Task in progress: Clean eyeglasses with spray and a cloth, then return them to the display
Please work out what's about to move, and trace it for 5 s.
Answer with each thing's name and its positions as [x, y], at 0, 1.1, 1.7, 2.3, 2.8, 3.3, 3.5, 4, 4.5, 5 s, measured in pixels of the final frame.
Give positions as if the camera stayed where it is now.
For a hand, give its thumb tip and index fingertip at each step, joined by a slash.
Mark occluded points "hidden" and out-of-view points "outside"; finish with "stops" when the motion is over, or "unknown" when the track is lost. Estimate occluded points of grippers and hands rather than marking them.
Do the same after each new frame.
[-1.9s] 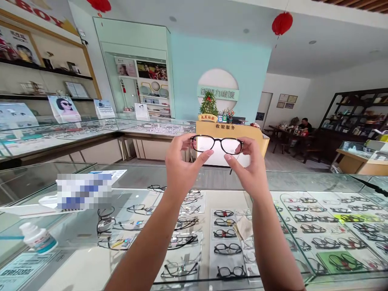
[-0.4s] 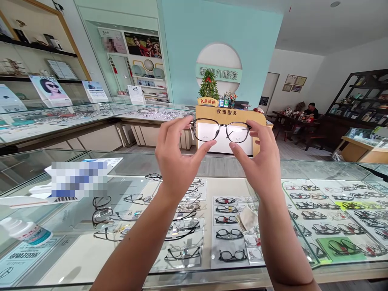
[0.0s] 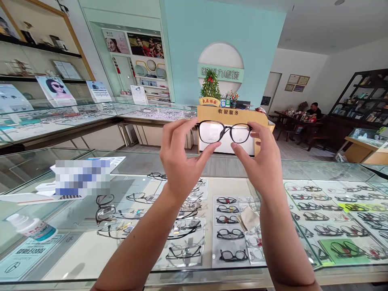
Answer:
black-framed eyeglasses: [224, 133] [225, 131] [224, 132] [222, 129] [214, 159] [212, 171] [212, 172] [212, 172] [213, 173] [217, 180]
left hand: [220, 143]/[201, 121] [217, 139]/[201, 121] [215, 139]/[201, 125] [213, 137]/[196, 119] [206, 165]/[193, 150] [206, 177]/[193, 164] [207, 178]/[194, 164] [207, 177]/[195, 164] [208, 178]/[197, 164] [214, 185]/[207, 168]
right hand: [234, 144]/[246, 123] [234, 142]/[248, 122] [232, 142]/[244, 126] [243, 137]/[253, 117] [240, 157]/[232, 154] [231, 169]/[225, 168] [231, 168]/[225, 168] [232, 169]/[224, 168] [233, 171]/[227, 169] [221, 179]/[219, 183]

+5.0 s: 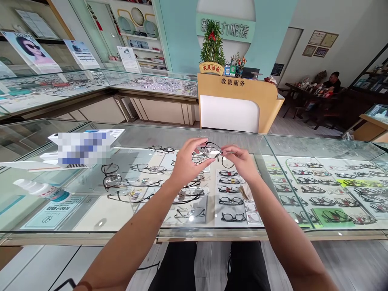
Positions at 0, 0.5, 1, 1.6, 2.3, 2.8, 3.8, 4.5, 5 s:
black-framed eyeglasses: [218, 154] [219, 156] [215, 150] [210, 153] [178, 140] [153, 157] stops
black-framed eyeglasses: [162, 149] [162, 149] [162, 149] [162, 149] [162, 149] [162, 149] [162, 149] [165, 148] [223, 148]
left hand: [215, 158]/[208, 140] [213, 159]/[209, 139] [217, 158]/[217, 158] [211, 154]/[209, 156] [178, 141]/[173, 143] [151, 157]/[153, 157] [156, 155]/[158, 153] [162, 146]/[164, 145] [210, 146]/[213, 145]
right hand: [223, 152]/[221, 156] [222, 154]/[219, 158] [219, 153]/[217, 153] [214, 158]/[209, 157] [230, 154]/[224, 148] [231, 156]/[226, 149] [229, 157]/[225, 155] [229, 157]/[225, 158] [225, 151]/[223, 154]

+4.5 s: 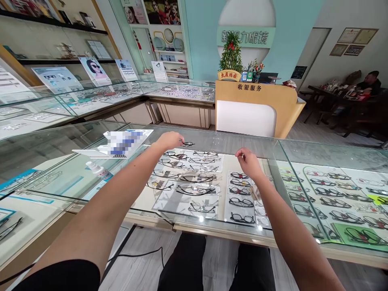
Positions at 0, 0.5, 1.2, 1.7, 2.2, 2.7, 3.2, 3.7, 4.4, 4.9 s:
black-framed eyeglasses: [186, 144] [231, 144] [233, 152] [232, 149] [230, 155] [230, 154] [230, 154] [231, 153] [228, 153] [225, 154]
left hand: [182, 144]/[183, 144] [223, 145]/[226, 144] [226, 155]/[233, 155] [219, 151]/[222, 152] [231, 156]/[229, 159] [230, 155]/[228, 157] [231, 155]/[228, 157] [231, 155]/[228, 157] [228, 154]/[225, 155] [224, 156]/[221, 159]
right hand: [240, 157]/[237, 158] [236, 151]/[235, 154] [231, 157]/[233, 159] [236, 153]/[235, 153] [232, 157]/[230, 159] [229, 154]/[237, 154] [229, 154]/[238, 153] [230, 154]/[238, 153] [234, 154]/[239, 152] [250, 151]/[248, 149]

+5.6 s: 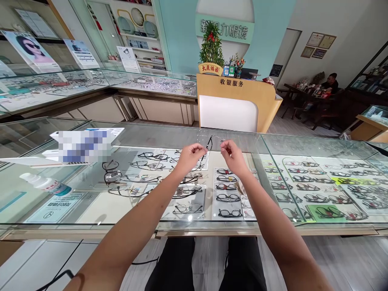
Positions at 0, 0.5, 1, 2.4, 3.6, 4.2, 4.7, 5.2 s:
black-framed eyeglasses: [207, 150] [211, 149] [199, 140] [214, 147] [240, 137] [239, 139] [237, 141] [234, 141]
small white spray bottle: [46, 184] [46, 184] [46, 184] [46, 184] [46, 184] [44, 187] [108, 161] [178, 133]
left hand: [208, 150]/[206, 153] [213, 151]/[209, 155] [200, 141]/[197, 143] [215, 150]/[213, 151] [223, 200]/[225, 198] [72, 185]/[21, 187] unknown
right hand: [221, 149]/[221, 148] [217, 150]/[219, 153] [224, 146]/[226, 149] [210, 154]/[210, 152] [237, 140]/[235, 139] [237, 141]/[235, 142] [237, 141]/[233, 143] [234, 141]/[229, 145]

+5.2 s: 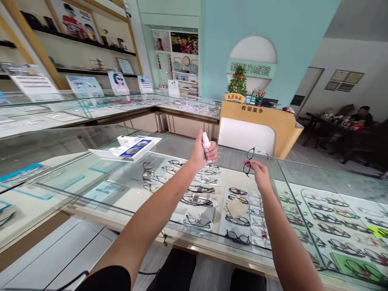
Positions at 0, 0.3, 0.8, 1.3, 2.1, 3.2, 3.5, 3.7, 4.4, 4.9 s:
black-framed eyeglasses: [250, 161] [246, 162] [235, 165] [233, 167] [243, 160] [246, 163] stops
small white spray bottle: [207, 147] [214, 157] [223, 161] [224, 162] [226, 164] [109, 171] [111, 171] [113, 172] [116, 171] [116, 171]
left hand: [199, 126]/[207, 150] [208, 139]/[211, 161] [228, 152]/[220, 170] [230, 154]/[221, 172] [233, 156]/[222, 173] [123, 169]/[114, 173] unknown
right hand: [250, 161]/[245, 164] [247, 161]/[241, 165] [237, 165]/[231, 170] [236, 166]/[229, 171] [246, 159]/[239, 162] [249, 161]/[244, 163] stops

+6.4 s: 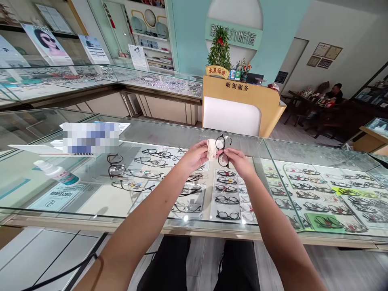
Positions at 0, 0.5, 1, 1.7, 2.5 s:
left hand: [214, 147]/[213, 144] [217, 144]/[213, 153] [220, 148]/[216, 154] [216, 143]/[218, 148] [216, 145]/[220, 148]

